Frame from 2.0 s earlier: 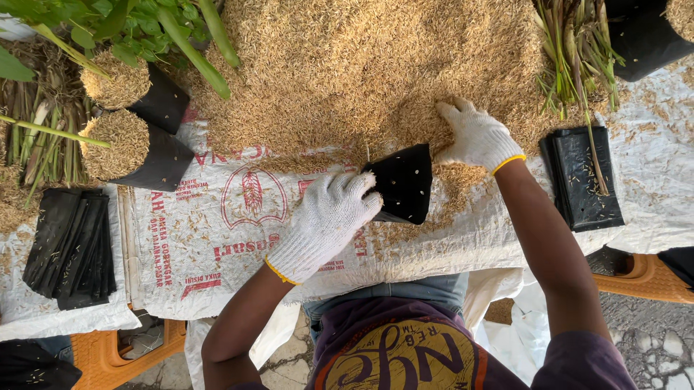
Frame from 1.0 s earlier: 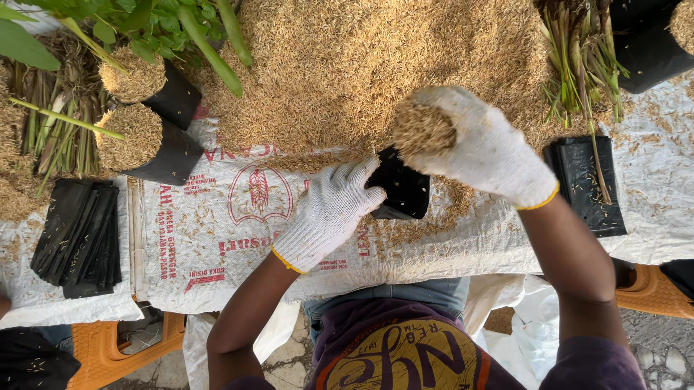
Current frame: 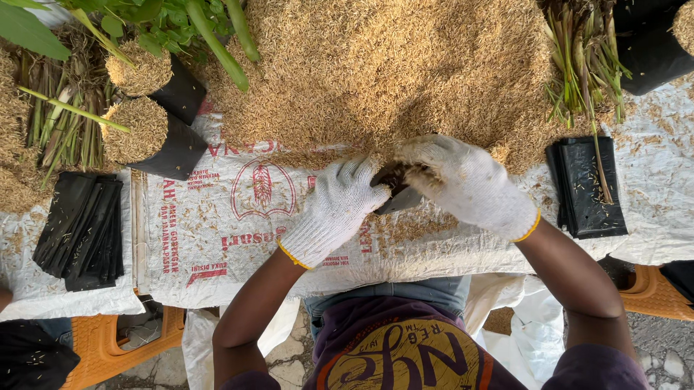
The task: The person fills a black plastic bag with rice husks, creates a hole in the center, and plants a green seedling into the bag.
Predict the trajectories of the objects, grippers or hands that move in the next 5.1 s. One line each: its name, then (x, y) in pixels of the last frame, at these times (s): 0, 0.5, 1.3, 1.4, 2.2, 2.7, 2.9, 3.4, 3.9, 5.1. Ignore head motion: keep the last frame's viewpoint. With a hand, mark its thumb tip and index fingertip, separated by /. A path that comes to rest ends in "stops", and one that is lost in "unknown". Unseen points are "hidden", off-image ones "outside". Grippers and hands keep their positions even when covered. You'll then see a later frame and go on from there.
black plastic planting bag: (397, 186) (401, 186) (401, 182) (401, 183) (404, 184) (414, 173) (413, 173) (417, 173) (415, 171) (412, 179)
left hand: (377, 192)/(378, 193) (373, 192)/(372, 193) (381, 188)/(375, 199) (380, 188)/(377, 200) (363, 208)/(382, 196) (371, 190)/(373, 201) (374, 193)/(378, 197) (383, 192)/(380, 198) (393, 188)/(390, 162) (392, 189)/(392, 175)
right hand: (410, 173)/(399, 146) (398, 192)/(396, 165) (409, 191)/(405, 167) (410, 194)/(405, 171) (418, 194)/(417, 178) (464, 146)/(462, 122) (457, 180)/(494, 120) (439, 161)/(433, 124) (454, 146)/(463, 119) (418, 175)/(406, 165)

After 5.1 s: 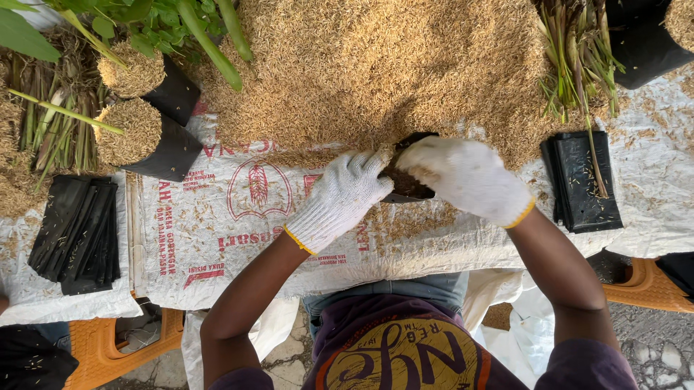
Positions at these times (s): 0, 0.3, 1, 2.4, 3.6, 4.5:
black plastic planting bag: (407, 177) (401, 177) (413, 162) (414, 166) (404, 171) (401, 162)
left hand: (387, 187)/(386, 172) (389, 186)/(389, 175) (383, 183)/(378, 183) (377, 185)/(370, 192) (385, 180)/(381, 155) (379, 191)/(381, 185)
right hand: (412, 172)/(400, 162) (416, 184)/(400, 160) (439, 120)/(439, 89) (436, 165)/(434, 130) (408, 171)/(392, 175) (398, 183)/(407, 184)

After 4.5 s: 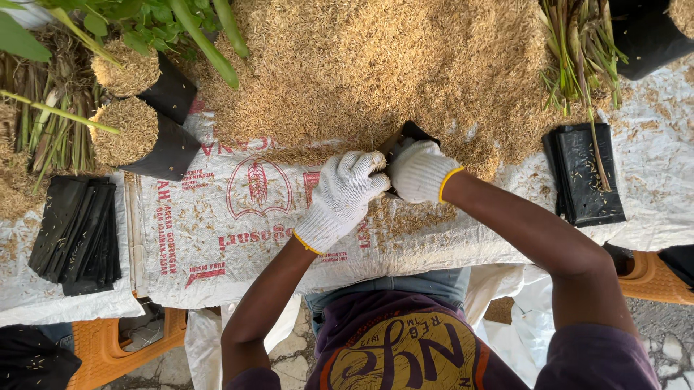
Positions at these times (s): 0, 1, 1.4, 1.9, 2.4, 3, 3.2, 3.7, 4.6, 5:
black plastic planting bag: (403, 157) (402, 154) (401, 171) (394, 185) (392, 182) (392, 182) (396, 183) (389, 181) stops
left hand: (380, 187)/(383, 181) (385, 184)/(378, 186) (397, 158)/(363, 132) (382, 164)/(370, 148) (380, 159)/(374, 147) (382, 165)/(379, 140) (399, 208)/(394, 183) (372, 218)/(378, 214) (379, 216)/(377, 207) (406, 225)/(407, 219)
right hand: (399, 178)/(409, 179) (404, 181)/(413, 187) (404, 173)/(401, 152) (409, 194)/(420, 176) (409, 205)/(405, 182) (403, 193)/(402, 185) (421, 191)/(421, 186) (385, 191)/(389, 194) (396, 183)/(402, 176) (405, 179)/(408, 173)

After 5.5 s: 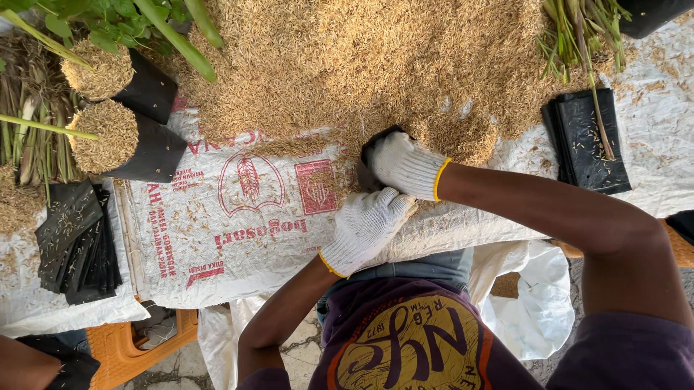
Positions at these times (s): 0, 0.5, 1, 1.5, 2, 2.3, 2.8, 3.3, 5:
black plastic planting bag: (377, 163) (383, 173) (396, 162) (394, 162) (390, 162) (388, 160) (387, 160) (387, 160) (383, 167)
left hand: (403, 212)/(399, 212) (385, 220)/(390, 206) (430, 226)/(412, 162) (407, 210)/(400, 167) (407, 208)/(403, 170) (410, 210)/(403, 178) (409, 200)/(409, 185) (417, 197)/(409, 179) (369, 178)/(367, 182)
right hand: (370, 162)/(375, 155) (409, 159)/(401, 151) (409, 138)/(412, 122) (411, 139)/(410, 138) (412, 137)/(423, 141) (412, 145)/(417, 143) (410, 145)/(417, 146) (407, 146)/(417, 149) (390, 171)/(383, 165)

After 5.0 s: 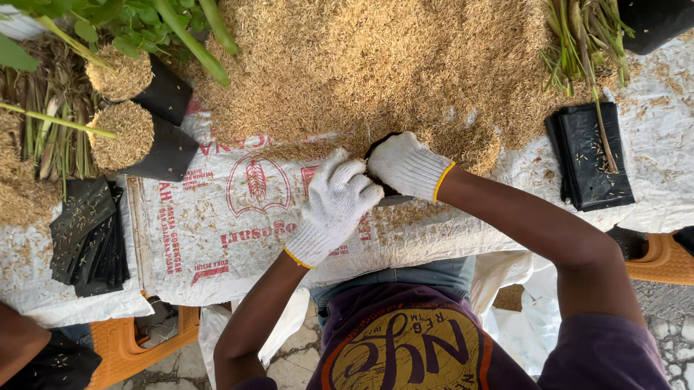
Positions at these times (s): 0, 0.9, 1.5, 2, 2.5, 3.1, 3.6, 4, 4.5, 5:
left hand: (374, 183)/(372, 187) (378, 190)/(378, 192) (363, 181)/(369, 182) (368, 191)/(373, 185) (357, 170)/(360, 169) (365, 199)/(358, 186) (355, 222)/(341, 201) (355, 226)/(337, 201) stops
right hand: (395, 178)/(388, 171) (415, 184)/(411, 175) (400, 189)/(391, 174) (408, 189)/(394, 168) (401, 182)/(401, 185) (441, 161)/(439, 122) (438, 154)/(430, 104) (398, 137)/(399, 101) (419, 139)/(421, 126) (386, 174)/(385, 142)

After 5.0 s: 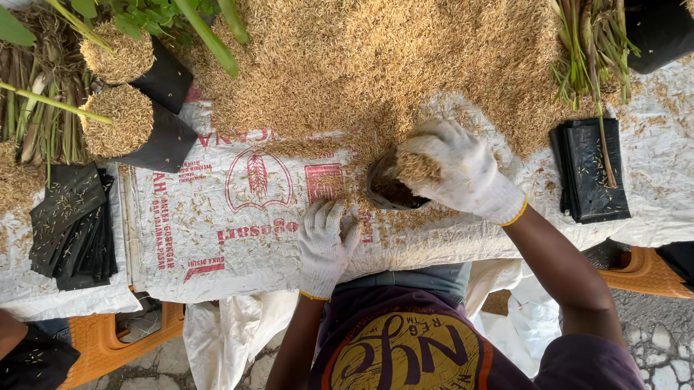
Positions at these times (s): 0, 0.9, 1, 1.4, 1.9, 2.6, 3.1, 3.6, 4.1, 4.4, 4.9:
black plastic planting bag: (395, 182) (395, 182) (395, 182) (395, 182) (398, 176) (409, 174) stops
left hand: (360, 227)/(342, 202) (359, 225)/(344, 202) (360, 225)/(344, 201) (361, 224)/(346, 201) (390, 221)/(366, 191) (350, 225)/(334, 207) (342, 217)/(332, 204) (339, 217)/(333, 206) (340, 218)/(334, 208) stops
right hand: (403, 178)/(405, 146) (417, 169)/(416, 170) (407, 177)/(402, 169) (395, 184)/(388, 178) (412, 190)/(386, 160) (408, 50)/(407, 27) outside outside (433, 40)/(424, 15) (431, 66)/(428, 64) (428, 139)/(419, 84)

